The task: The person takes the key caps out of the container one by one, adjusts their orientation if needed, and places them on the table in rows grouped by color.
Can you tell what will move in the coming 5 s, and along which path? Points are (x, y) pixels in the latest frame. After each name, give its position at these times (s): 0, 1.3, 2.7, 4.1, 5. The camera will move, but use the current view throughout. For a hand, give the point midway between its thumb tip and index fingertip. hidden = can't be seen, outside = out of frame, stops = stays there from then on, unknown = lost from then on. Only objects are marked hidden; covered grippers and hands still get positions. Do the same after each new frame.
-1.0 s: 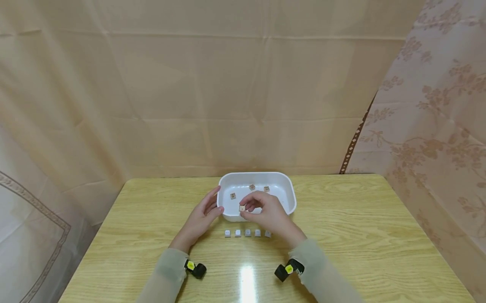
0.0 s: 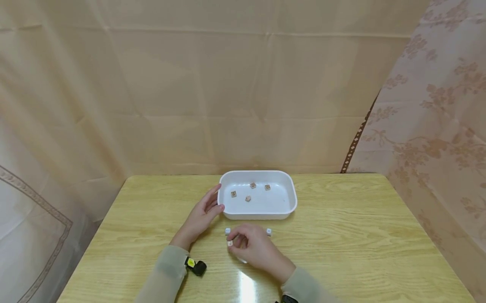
right hand: (229, 245) (227, 249) (232, 228) (233, 192) (233, 198)

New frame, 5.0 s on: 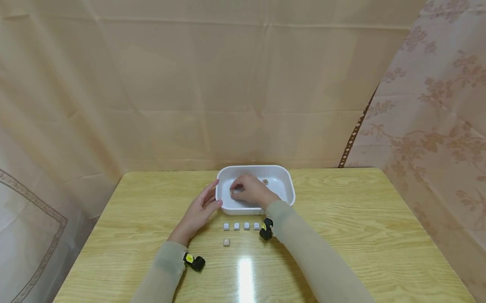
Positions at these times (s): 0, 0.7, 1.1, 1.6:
right hand: (231, 194) (231, 194) (231, 194) (229, 182)

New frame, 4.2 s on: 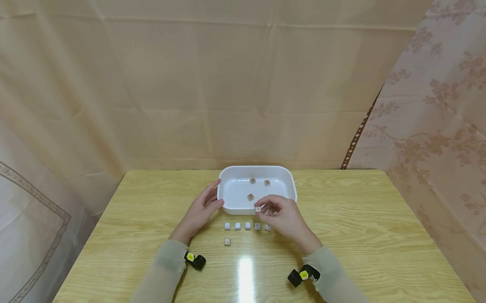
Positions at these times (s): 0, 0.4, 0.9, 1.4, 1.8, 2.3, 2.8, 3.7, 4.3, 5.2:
beige key cap: (258, 209) (254, 215) (242, 233) (238, 239) stops
right hand: (256, 211) (252, 217) (240, 234) (237, 241) (236, 242) (236, 242) (237, 242) (237, 241) (247, 211) (252, 181)

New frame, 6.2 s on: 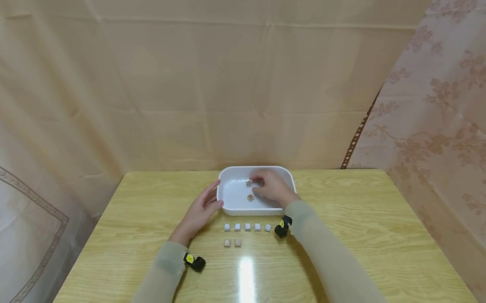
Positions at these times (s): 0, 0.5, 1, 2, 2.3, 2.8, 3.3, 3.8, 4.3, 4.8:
beige key cap: (249, 183) (249, 183) (250, 185) (250, 185) (249, 184) (247, 185) (249, 203) (255, 209) (257, 213) (255, 216)
right hand: (252, 185) (249, 185) (251, 188) (249, 187) (247, 186) (245, 187) (249, 205) (254, 210) (256, 214) (254, 218)

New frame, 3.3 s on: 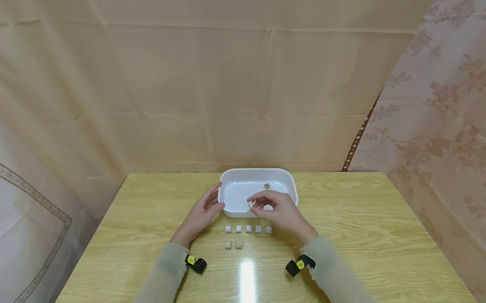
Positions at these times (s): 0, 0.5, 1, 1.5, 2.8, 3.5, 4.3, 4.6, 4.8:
beige key cap: (251, 205) (256, 210) (258, 215) (256, 217) (250, 243) stops
right hand: (250, 206) (256, 212) (257, 216) (256, 220) (250, 244) (248, 246) (249, 245) (249, 245) (250, 241)

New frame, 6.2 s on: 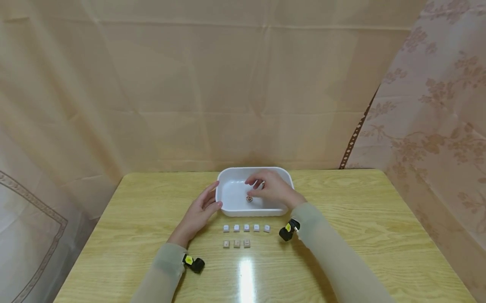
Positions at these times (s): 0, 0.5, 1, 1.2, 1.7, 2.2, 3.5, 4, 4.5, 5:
beige key cap: (249, 199) (249, 199) (249, 198) (249, 198) (250, 198) (249, 197) (255, 183) (259, 189) (260, 197) (261, 207)
right hand: (247, 190) (248, 197) (247, 200) (248, 200) (248, 201) (249, 199) (253, 186) (258, 190) (259, 198) (260, 209)

